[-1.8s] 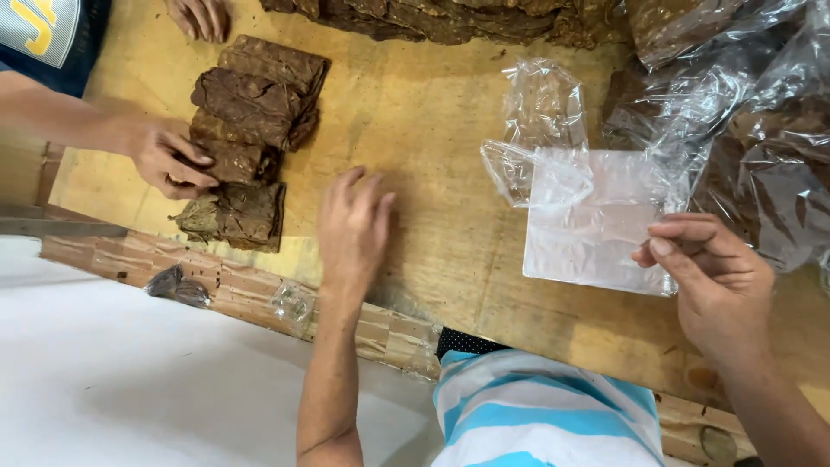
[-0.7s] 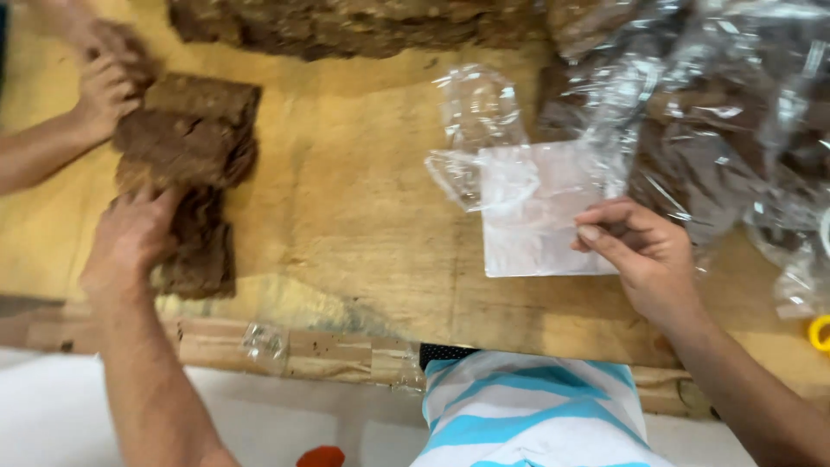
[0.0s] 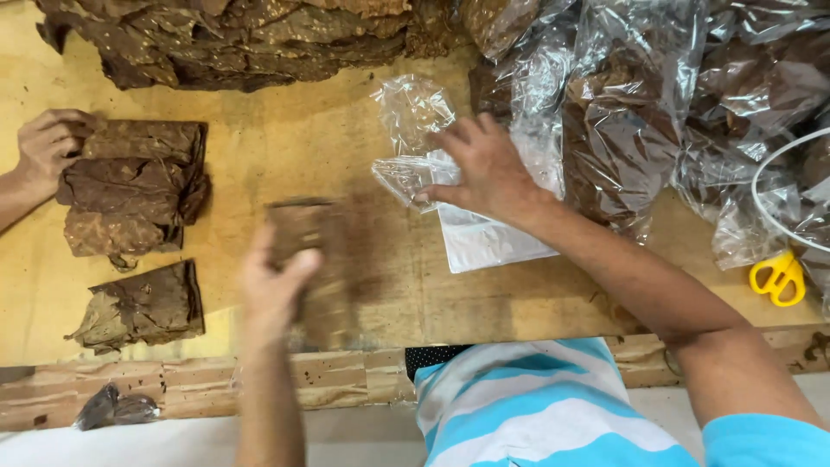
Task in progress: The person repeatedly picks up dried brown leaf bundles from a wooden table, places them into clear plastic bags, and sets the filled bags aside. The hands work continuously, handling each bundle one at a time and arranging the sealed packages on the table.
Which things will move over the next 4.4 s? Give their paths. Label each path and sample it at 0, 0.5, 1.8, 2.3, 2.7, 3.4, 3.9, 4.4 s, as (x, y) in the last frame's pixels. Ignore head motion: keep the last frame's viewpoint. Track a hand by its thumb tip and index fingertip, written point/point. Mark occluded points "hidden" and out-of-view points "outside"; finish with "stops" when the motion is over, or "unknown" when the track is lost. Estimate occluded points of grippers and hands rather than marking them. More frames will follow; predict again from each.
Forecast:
folded brown leaf bundle: (311, 266) (429, 229) (409, 229) (417, 235) (402, 226) (442, 272) (462, 249) (467, 235)
clear plastic bag: (415, 137) (430, 116) (424, 126) (393, 120) (418, 123) (435, 139) (460, 183) (476, 211)
left hand: (321, 257)/(271, 220) (440, 227)/(424, 186) (423, 213)/(417, 211) (427, 205)/(422, 197) (403, 209)/(397, 203) (444, 254)/(438, 240) (451, 291)/(448, 246) (475, 300)/(461, 266)
right hand: (419, 193)/(431, 138) (431, 156)/(424, 152) (426, 228)/(435, 179) (433, 189)/(428, 169) (443, 202)/(431, 192) (406, 241)/(413, 223) (493, 268)/(496, 223) (501, 285)/(491, 267)

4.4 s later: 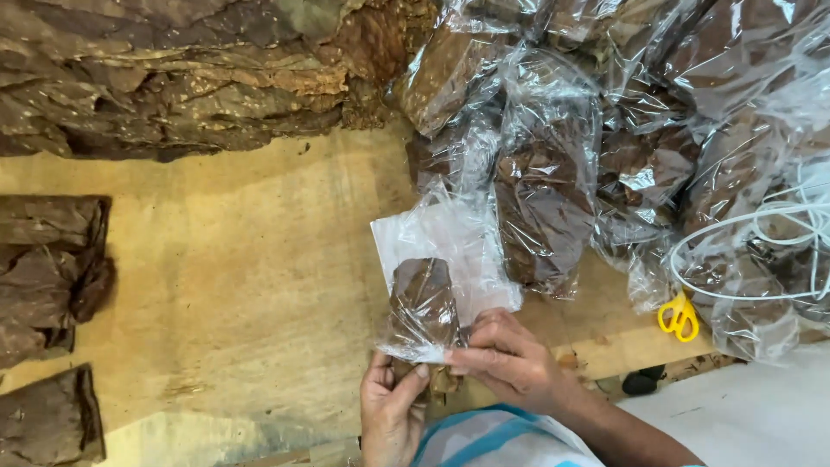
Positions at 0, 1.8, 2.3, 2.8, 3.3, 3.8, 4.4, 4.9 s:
folded brown leaf bundle: (424, 319) (438, 384) hidden hidden hidden hidden hidden hidden
clear plastic bag: (425, 283) (423, 387) hidden hidden hidden hidden hidden hidden
stack of folded plastic bags: (445, 259) (445, 259) (445, 259) (445, 259) (445, 259) (436, 263) (435, 281) (434, 285)
clear plastic bag: hidden hidden hidden hidden hidden hidden (435, 327) (341, 344)
clear plastic bag: hidden hidden hidden hidden hidden hidden (435, 327) (342, 344)
right hand: (460, 363)/(450, 348) (456, 379)/(423, 341) (543, 93)/(553, 69) (491, 155)/(541, 75) (460, 311)/(456, 259) (469, 298)/(462, 273) (426, 359)/(412, 333) (397, 387)/(385, 367)

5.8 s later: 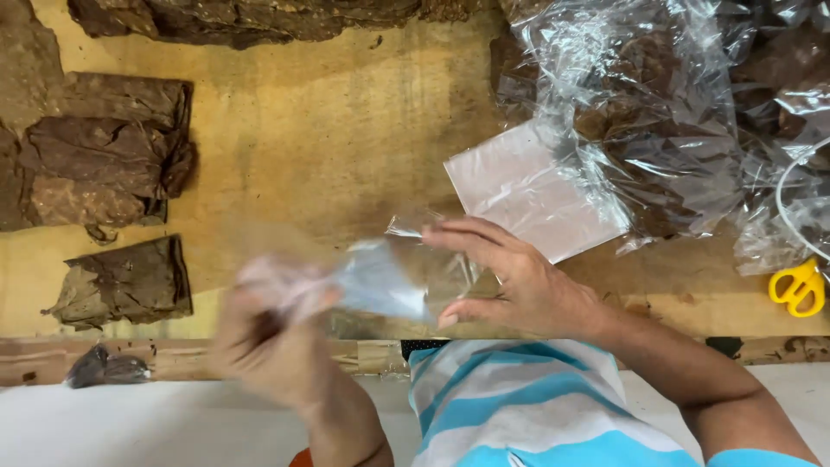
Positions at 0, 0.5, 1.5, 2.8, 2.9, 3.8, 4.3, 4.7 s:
clear plastic bag: (363, 275) (438, 237) (437, 109) (372, 116) stops
clear plastic bag: (363, 275) (443, 240) (441, 116) (454, 99) (456, 97) (358, 228) (392, 254) (448, 254)
left hand: (305, 288)/(255, 295) (441, 237)/(419, 217) (344, 193)/(334, 198) (283, 138)/(292, 101) (405, 295)/(442, 208) (404, 259)/(405, 275) (387, 271)/(342, 207) (451, 232)/(431, 248)
right hand: (445, 314)/(431, 242) (473, 239)/(457, 196) outside/(555, 18) unknown

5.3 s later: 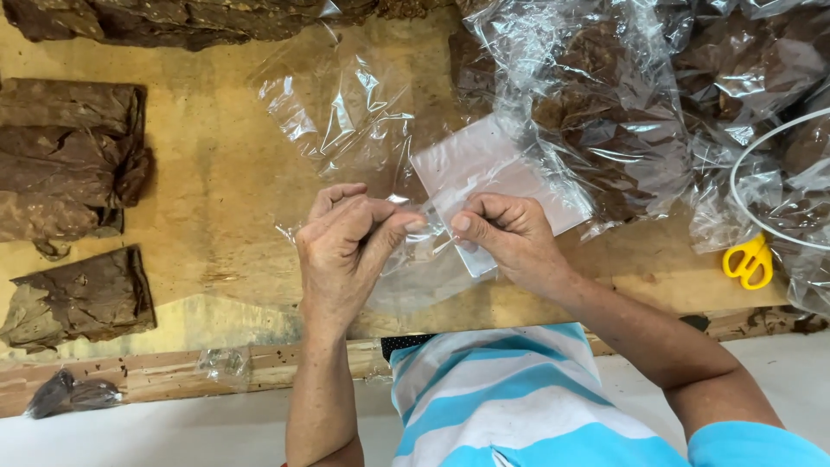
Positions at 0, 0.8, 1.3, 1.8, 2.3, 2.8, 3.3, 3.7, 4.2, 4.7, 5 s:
clear plastic bag: (402, 257) (398, 260) (408, 270) (404, 271) (409, 272) (365, 261) (356, 256) (351, 264) (374, 253) (392, 249) (383, 246)
left hand: (416, 220)/(407, 221) (435, 211)/(429, 213) (441, 219)/(436, 215) (446, 220)/(442, 218) (436, 215)/(432, 214) (466, 282)/(450, 260) (451, 261)/(441, 252) (443, 264)/(439, 263) (454, 294)/(448, 291) (434, 295)/(420, 288) (410, 295)/(413, 290)
right hand: (454, 223)/(472, 242) (455, 226)/(455, 232) (456, 225)/(458, 244) (457, 229)/(466, 229) (465, 222)/(459, 235) (460, 243)/(484, 234) (455, 260)/(458, 255) (450, 264)/(459, 262) (472, 261)/(471, 254) (508, 300)/(467, 254) (490, 289)/(472, 271)

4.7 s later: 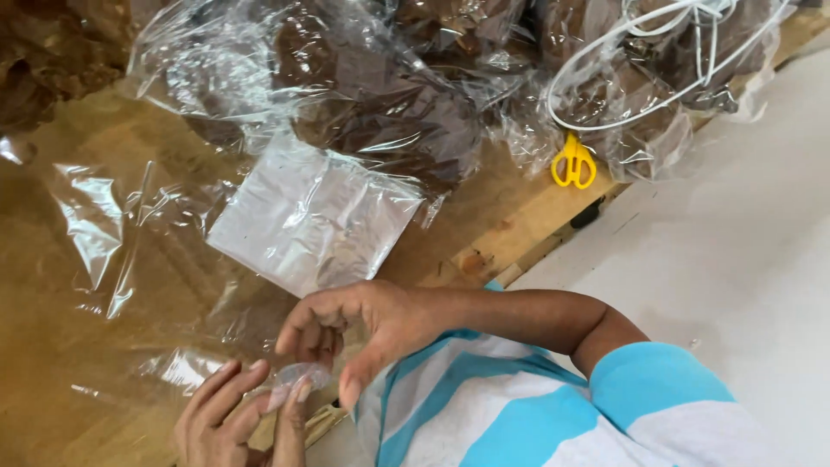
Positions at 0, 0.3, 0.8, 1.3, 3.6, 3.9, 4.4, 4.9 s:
clear plastic bag: (220, 376) (196, 389) (206, 402) (221, 382) (291, 342) (264, 334) (272, 338) (234, 330)
left hand: (299, 388)/(278, 394) (286, 389)/(288, 380) (279, 397)/(268, 401) (319, 392)/(271, 392) unknown
right hand: (343, 388)/(287, 353) (331, 374)/(305, 364) (317, 376)/(313, 371) (316, 383)/(328, 362) (298, 318)/(285, 307) (349, 396)/(301, 396) (285, 372)/(243, 334) (251, 339)/(218, 329)

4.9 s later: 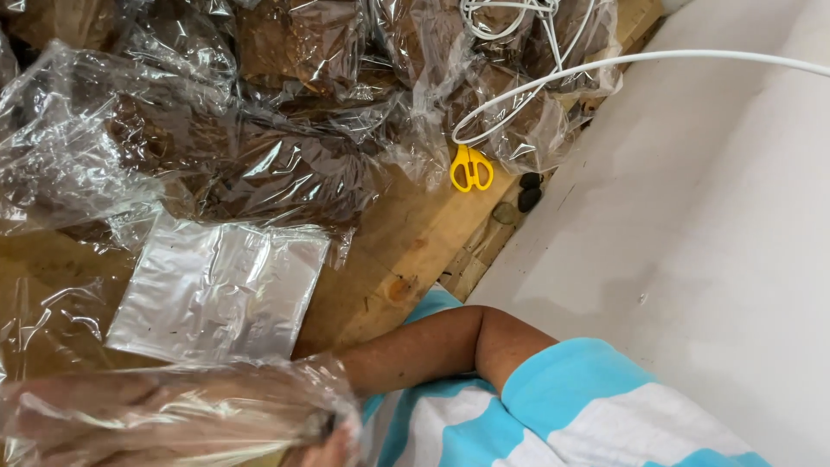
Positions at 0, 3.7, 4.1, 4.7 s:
clear plastic bag: (182, 413) (100, 332) (100, 332) (121, 331)
folded olive-brown leaf bundle: hidden outside outside (231, 450)
left hand: (334, 456)/(328, 432) outside outside (226, 463)/(192, 402)

